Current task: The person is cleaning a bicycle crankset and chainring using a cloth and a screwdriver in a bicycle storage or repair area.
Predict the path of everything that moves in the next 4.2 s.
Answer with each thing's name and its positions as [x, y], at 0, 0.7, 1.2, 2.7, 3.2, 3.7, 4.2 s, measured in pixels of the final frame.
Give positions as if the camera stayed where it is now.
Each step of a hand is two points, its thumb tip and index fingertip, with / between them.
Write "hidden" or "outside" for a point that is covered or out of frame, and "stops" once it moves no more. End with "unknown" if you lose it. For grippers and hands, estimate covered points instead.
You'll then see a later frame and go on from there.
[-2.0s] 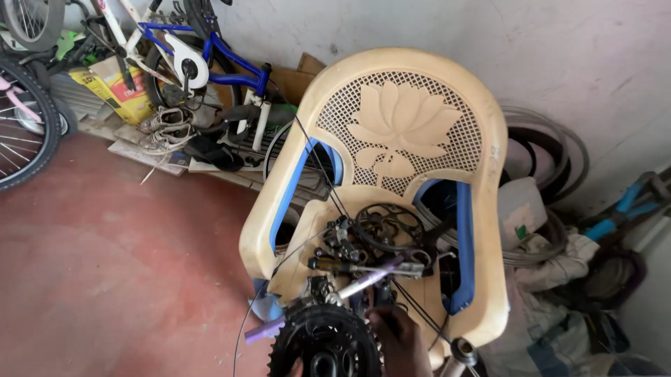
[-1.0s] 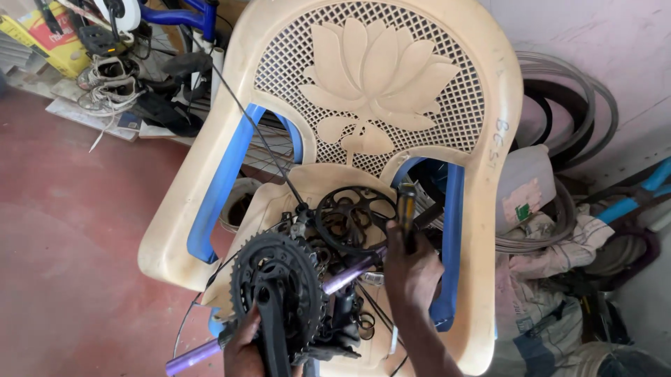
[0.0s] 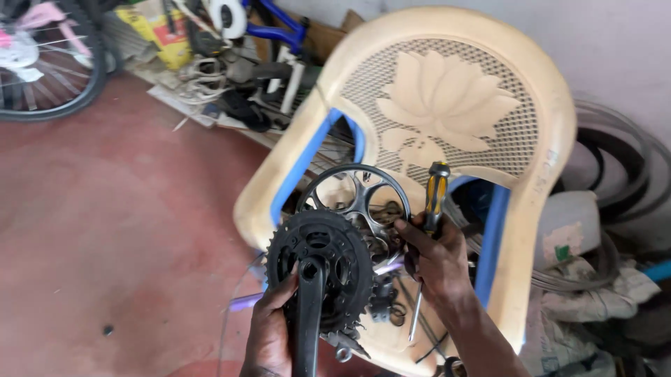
black crankset with crank arm: [318, 275] [345, 276] [339, 281] [339, 309] [320, 299] [329, 327] [330, 322]
round black chainring guard: [354, 213] [376, 219] [375, 228] [373, 271] [361, 263] [377, 246] [367, 260]
yellow and black screwdriver: [430, 236] [450, 258] [444, 267] [405, 343] [417, 330] [427, 251] [410, 274]
black cloth: [346, 340] [355, 347] [352, 356] [367, 366] [357, 341] outside [345, 368]
left hand: [293, 278]/[308, 266] [321, 268]/[335, 261] [317, 273]/[334, 265] [319, 296]/[334, 303] [312, 300]/[326, 293] [309, 328]/[327, 333] [316, 322]/[318, 321]
right hand: [403, 228]/[418, 226] [425, 239]/[431, 243] [421, 243]/[427, 258] [392, 344]/[387, 342] [416, 302]/[399, 314] [414, 245]/[415, 251] [400, 259]/[398, 264]

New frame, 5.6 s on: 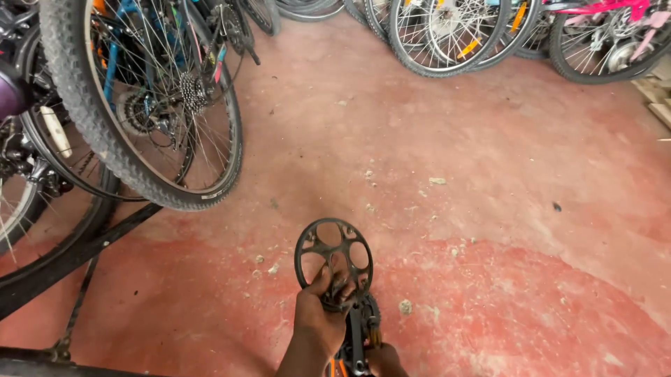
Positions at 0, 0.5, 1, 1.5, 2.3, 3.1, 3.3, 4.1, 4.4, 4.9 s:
round black chainring guard: [333, 261] [323, 233] [316, 236] [331, 242] [323, 248] [353, 259] [347, 252] [346, 263] [344, 255] [348, 262]
yellow and black screwdriver: [374, 337] [419, 315] [358, 301] [327, 274] hidden hidden [316, 353] stops
black cloth: hidden [400, 337] [346, 317] [337, 348] [353, 329] [345, 349] [339, 347] [360, 331] [358, 322] [355, 341]
left hand: [324, 272]/[332, 262] [303, 242]/[316, 224] [285, 250]/[319, 228] [294, 245]/[333, 241] [305, 243]/[325, 241] [339, 267]/[350, 241] [327, 264]/[334, 230] [335, 261]/[347, 238] [326, 257]/[334, 229] [330, 244]/[345, 238]
right hand: [367, 349]/[368, 358] [403, 295]/[396, 305] [364, 272]/[346, 291] [335, 297]/[338, 312] [407, 261]/[397, 269] [358, 270]/[349, 235] [349, 275]/[344, 240] [366, 248]/[361, 243] [380, 247]/[372, 236] [359, 258]/[352, 249]

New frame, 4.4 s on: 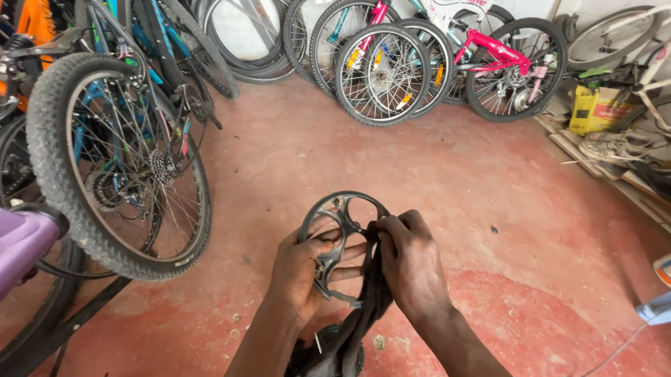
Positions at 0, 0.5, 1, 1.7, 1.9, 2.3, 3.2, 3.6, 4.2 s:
round black chainring guard: [346, 247] [351, 253] [352, 236] [354, 225] [359, 229] [365, 232] [339, 228] [356, 233] [366, 241]
black cloth: [362, 314] [359, 333] [354, 328] [345, 329] [353, 322] [363, 315] [338, 332] [340, 347] [334, 346]
left hand: [328, 248]/[336, 220] [333, 236]/[348, 229] [328, 225]/[340, 215] [335, 226]/[342, 216] [343, 235]/[346, 216] [352, 242]/[355, 224] [301, 213]/[321, 202] [304, 215]/[336, 208] [318, 216]/[344, 217]
right hand: [384, 238]/[375, 228] [362, 249]/[355, 241] [364, 243]/[362, 231] [350, 249]/[350, 240] [360, 240]/[363, 232] [372, 229]/[371, 224] [341, 263]/[335, 252] [341, 264]/[332, 256] [337, 262]/[326, 253]

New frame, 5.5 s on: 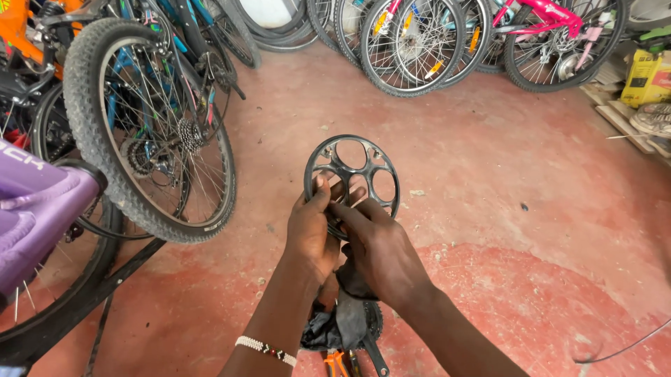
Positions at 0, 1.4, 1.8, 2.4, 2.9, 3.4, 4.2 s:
round black chainring guard: [352, 185] [359, 191] [356, 191] [363, 207] [364, 203] [372, 199] [367, 208]
yellow and black screwdriver: [335, 194] [335, 304] [333, 305] [330, 307] [327, 308] [331, 307] [331, 305]
black cloth: [346, 306] [348, 301] [341, 300] [349, 293] [351, 293] [359, 284] [360, 285]
left hand: [320, 180]/[332, 173] [339, 194]/[344, 180] [324, 189]/[328, 177] [308, 184]/[346, 196] [328, 190]/[361, 185] [332, 179]/[375, 185] [327, 183]/[372, 198]
right hand: [346, 227]/[332, 205] [358, 232]/[348, 223] [347, 229]/[342, 221] [351, 229]/[344, 224] [351, 234]/[343, 228] [367, 216]/[361, 205] [373, 209]/[365, 199]

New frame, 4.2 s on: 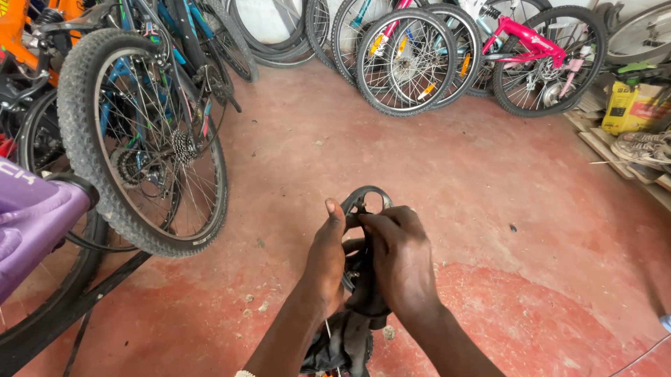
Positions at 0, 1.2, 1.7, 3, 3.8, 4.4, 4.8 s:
round black chainring guard: [365, 230] [373, 238] [370, 235] [381, 241] [360, 261] [362, 255] [361, 252]
black cloth: [356, 309] [359, 328] [357, 327] [374, 296] [371, 303] [364, 304] [371, 315]
left hand: [325, 205]/[369, 220] [350, 214]/[366, 196] [343, 209]/[361, 190] [374, 228]/[384, 207] [353, 216]/[375, 222] [349, 209]/[361, 203] [341, 206]/[353, 212]
right hand: [370, 231]/[362, 221] [367, 229]/[366, 221] [368, 224]/[364, 223] [391, 213]/[387, 229] [372, 236]/[372, 230] [360, 223]/[370, 218] [365, 224]/[374, 218]

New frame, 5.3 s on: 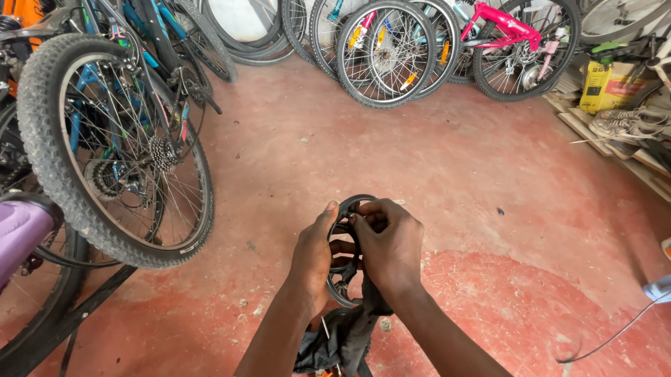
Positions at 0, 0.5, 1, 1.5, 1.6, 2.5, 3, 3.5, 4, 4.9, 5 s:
round black chainring guard: [350, 249] [347, 254] [354, 255] [350, 254] [348, 255] [347, 257] [349, 260] [353, 255] [340, 254] [349, 272] [353, 267]
black cloth: [359, 319] [358, 318] [361, 321] [359, 320] [358, 322] [355, 327] [363, 320] [362, 323] [375, 292] [366, 318] [358, 319]
left hand: [333, 207]/[348, 211] [328, 209]/[351, 222] [337, 209]/[359, 223] [331, 208]/[356, 222] [329, 208]/[353, 222] [331, 211]/[345, 216] [336, 210]/[356, 223] [338, 207]/[356, 224] [317, 210]/[332, 222] [350, 220]/[365, 237] [356, 217]/[370, 236]
right hand: [359, 216]/[363, 214] [354, 226]/[354, 212] [363, 216]/[363, 217] [357, 218]/[356, 216] [358, 217]/[357, 209] [354, 226]/[352, 223] [359, 217]/[362, 220] [367, 209]/[370, 215] [395, 214]/[394, 190] [374, 231]/[381, 227] [383, 227]/[386, 229]

